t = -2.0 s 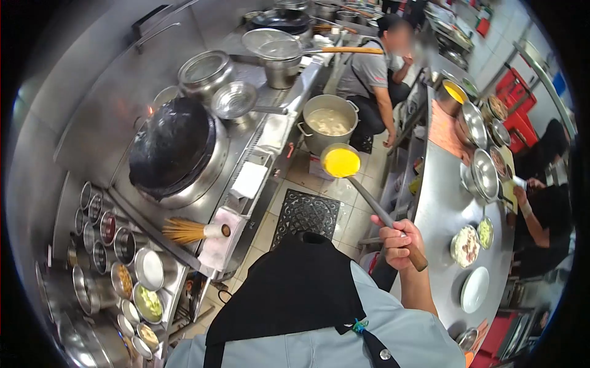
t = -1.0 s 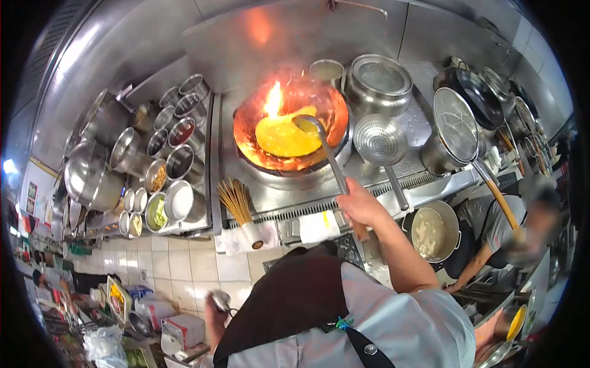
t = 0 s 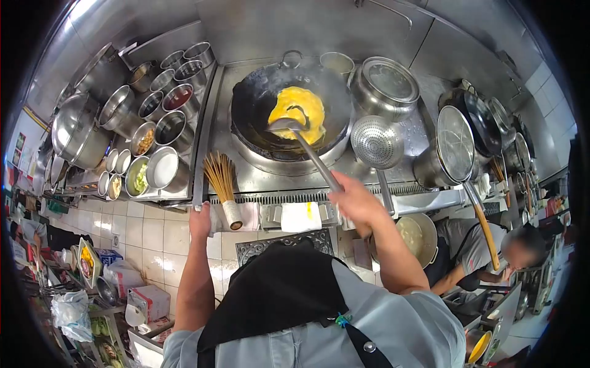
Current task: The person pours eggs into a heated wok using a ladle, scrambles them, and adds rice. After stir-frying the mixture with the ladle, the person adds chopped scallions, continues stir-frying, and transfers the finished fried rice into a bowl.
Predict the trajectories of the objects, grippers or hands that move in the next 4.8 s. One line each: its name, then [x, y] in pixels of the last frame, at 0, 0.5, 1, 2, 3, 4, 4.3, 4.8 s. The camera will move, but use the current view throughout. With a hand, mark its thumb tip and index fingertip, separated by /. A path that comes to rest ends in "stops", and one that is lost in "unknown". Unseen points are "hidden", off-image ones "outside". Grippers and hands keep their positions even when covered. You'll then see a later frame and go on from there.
long steel ladle with wooden handle: [309, 152] [310, 149] [295, 136] [320, 142] [327, 152] [328, 145] [300, 122] [320, 126]
folded white towel with yellow mark: [301, 216] [301, 216] [301, 216] [309, 177] [303, 214] stops
right hand: [330, 187]/[328, 166] [337, 189]/[337, 167] [325, 179]/[324, 156] [310, 177]/[311, 171] [350, 204]/[355, 180] [333, 187]/[335, 170] [316, 161]/[316, 156] [326, 165]/[327, 155]

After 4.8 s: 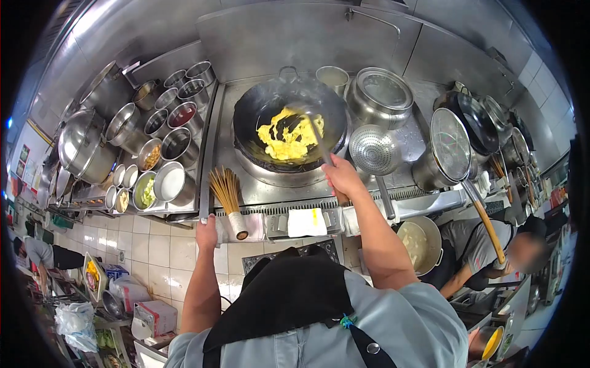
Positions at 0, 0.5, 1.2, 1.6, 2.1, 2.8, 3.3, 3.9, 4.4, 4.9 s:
long steel ladle with wooden handle: [318, 138] [311, 136] [306, 165] [371, 178] [371, 201] [375, 198] stops
crumpled gray-white cloth: [218, 230] [218, 230] [218, 230] [211, 224] [260, 237] [270, 290] [233, 252] [205, 256] [212, 246] [274, 238]
steel rice bowl: hidden hidden hidden hidden outside outside [356, 357] [293, 98] [345, 112] outside
left hand: [211, 215]/[208, 220] [211, 215]/[209, 220] [211, 216]/[207, 221] [200, 208]/[207, 210] [263, 218]/[270, 230] [285, 278]/[286, 291] [237, 233]/[246, 243] [191, 242]/[207, 243] [199, 228]/[213, 232] [285, 217]/[293, 230]
right hand: [325, 172]/[325, 163] [320, 170]/[319, 161] [327, 205]/[328, 187] [367, 225]/[376, 209] [358, 292]/[368, 285] outside outside/[351, 365] [308, 123]/[308, 119] [359, 132]/[363, 131] outside

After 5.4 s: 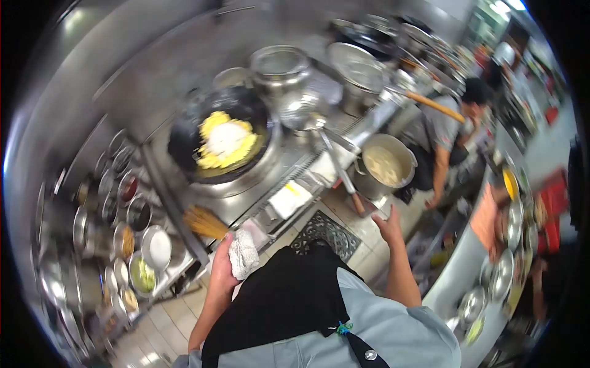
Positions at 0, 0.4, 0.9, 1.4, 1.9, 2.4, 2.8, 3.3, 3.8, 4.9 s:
long steel ladle with wooden handle: [329, 147] [292, 119] [160, 204] [161, 200] [223, 130] [255, 143] [241, 100] [220, 113] [246, 119] [237, 84]
crumpled gray-white cloth: [243, 254] [235, 296] [245, 336] [235, 325] [240, 236] [256, 194] [245, 172] [250, 175] [246, 173] [242, 175]
left hand: [227, 234]/[243, 233] [213, 291]/[226, 281] [227, 340]/[233, 331] [213, 328]/[221, 319] [217, 235]/[228, 224] [235, 191]/[248, 181] [231, 166]/[240, 164] [239, 167]/[241, 167] [238, 167]/[241, 165] [233, 168]/[237, 167]
right hand: [375, 216]/[387, 208] [312, 181]/[317, 176] [197, 221]/[199, 218] [187, 208]/[181, 216] [261, 153]/[255, 153] [284, 136]/[278, 139] [225, 61]/[230, 71] [192, 75]/[200, 82] [224, 83]/[235, 91] [224, 42]/[235, 51]

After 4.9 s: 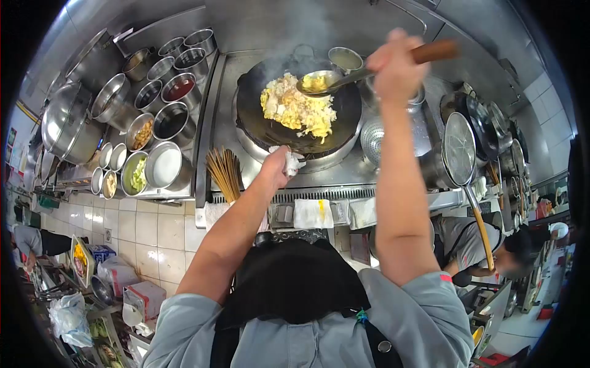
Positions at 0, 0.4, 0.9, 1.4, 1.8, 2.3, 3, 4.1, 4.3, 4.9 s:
long steel ladle with wooden handle: [353, 77] [340, 122] [342, 120] [349, 73] [340, 123] [338, 118] [365, 92] [329, 61] [329, 98] [342, 107]
black wok: [299, 106] [294, 125] [298, 117] [297, 106] [294, 128] [299, 112] [298, 107] [297, 103] [297, 105] [298, 136]
crumpled gray-white cloth: [291, 162] [297, 187] [294, 168] [295, 164] [300, 189] [292, 174] [290, 168] [294, 168] [296, 164] [298, 201]
left hand: [289, 149]/[292, 150] [295, 164]/[304, 163] [291, 164]/[298, 163] [291, 151]/[295, 151] [297, 166]/[307, 163] [293, 170]/[299, 171] [288, 156]/[292, 155] [288, 149]/[295, 151] [293, 150]/[299, 149] [294, 181]/[300, 181]
right hand: [384, 37]/[388, 57] [360, 56]/[367, 77] [372, 58]/[378, 79] [383, 35]/[386, 54] [355, 64]/[364, 83] [365, 68]/[370, 84] [419, 34]/[421, 56] [346, 26]/[350, 39] [351, 58]/[355, 71] [362, 45]/[370, 63]

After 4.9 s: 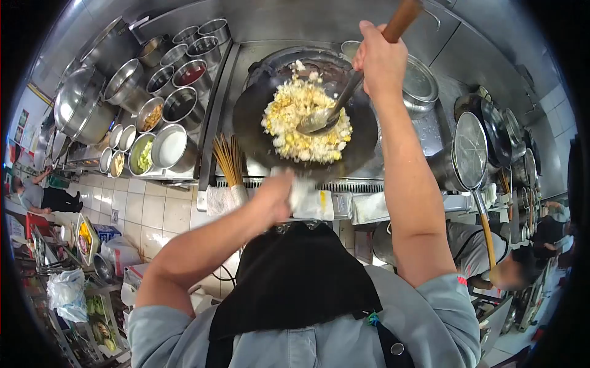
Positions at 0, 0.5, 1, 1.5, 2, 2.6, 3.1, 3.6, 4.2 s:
long steel ladle with wooden handle: [346, 95] [354, 64] [335, 99] [342, 95] [360, 88] [341, 124] [335, 139] stops
black wok: [304, 125] [308, 96] [304, 110] [307, 110] [307, 111] [310, 96] stops
crumpled gray-white cloth: [301, 191] [296, 152] [296, 169] [302, 185] [293, 190] [216, 192] [219, 197] [215, 202] [215, 202]
left hand: [294, 168]/[301, 169] [291, 139]/[295, 138] [292, 148]/[302, 148] [294, 169]/[301, 169] [292, 167]/[299, 163] [219, 183]/[211, 180] [215, 195]/[205, 190] [238, 299]/[235, 299] [228, 293]/[226, 294]
right hand: [361, 29]/[370, 47] [390, 15]/[393, 36] [359, 44]/[365, 60] [376, 44]/[380, 61] [401, 27]/[404, 45] [378, 139]/[378, 136] [350, 238]/[352, 240] [362, 272]/[362, 272] [363, 272]/[362, 272]

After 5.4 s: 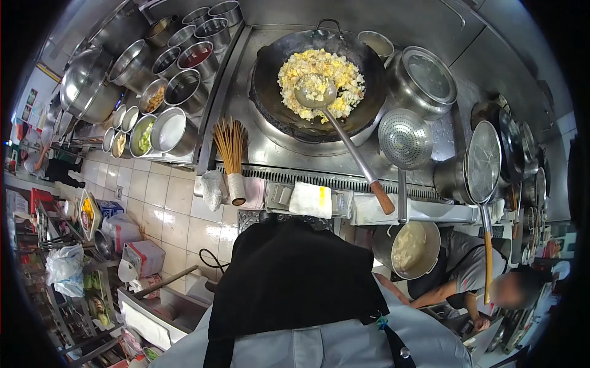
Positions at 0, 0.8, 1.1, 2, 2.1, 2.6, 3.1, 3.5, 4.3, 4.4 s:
long steel ladle with wooden handle: [341, 133] [341, 133] [341, 133] [344, 121] [344, 120] [341, 98] [336, 63] [330, 77] [332, 82] [360, 80]
crumpled gray-white cloth: [212, 189] [212, 189] [212, 189] [212, 189] [212, 189] [212, 189] [216, 186] [207, 169] [311, 147] [308, 147]
left hand: [227, 272]/[228, 274] [215, 280]/[218, 280] [229, 266]/[235, 270] [221, 268]/[227, 272] [221, 267]/[227, 272] [211, 267]/[218, 269] [213, 185]/[209, 176] [196, 142]/[214, 149] [307, 130]/[312, 129] [303, 127]/[309, 127]
right hand: [358, 285]/[357, 283] [366, 289]/[364, 285] [371, 244]/[372, 229] [365, 153]/[370, 141] [365, 151]/[370, 140] [384, 87]/[375, 95] outside/[360, 14] outside/[335, 19] [353, 22]/[353, 42] [378, 11]/[377, 33]

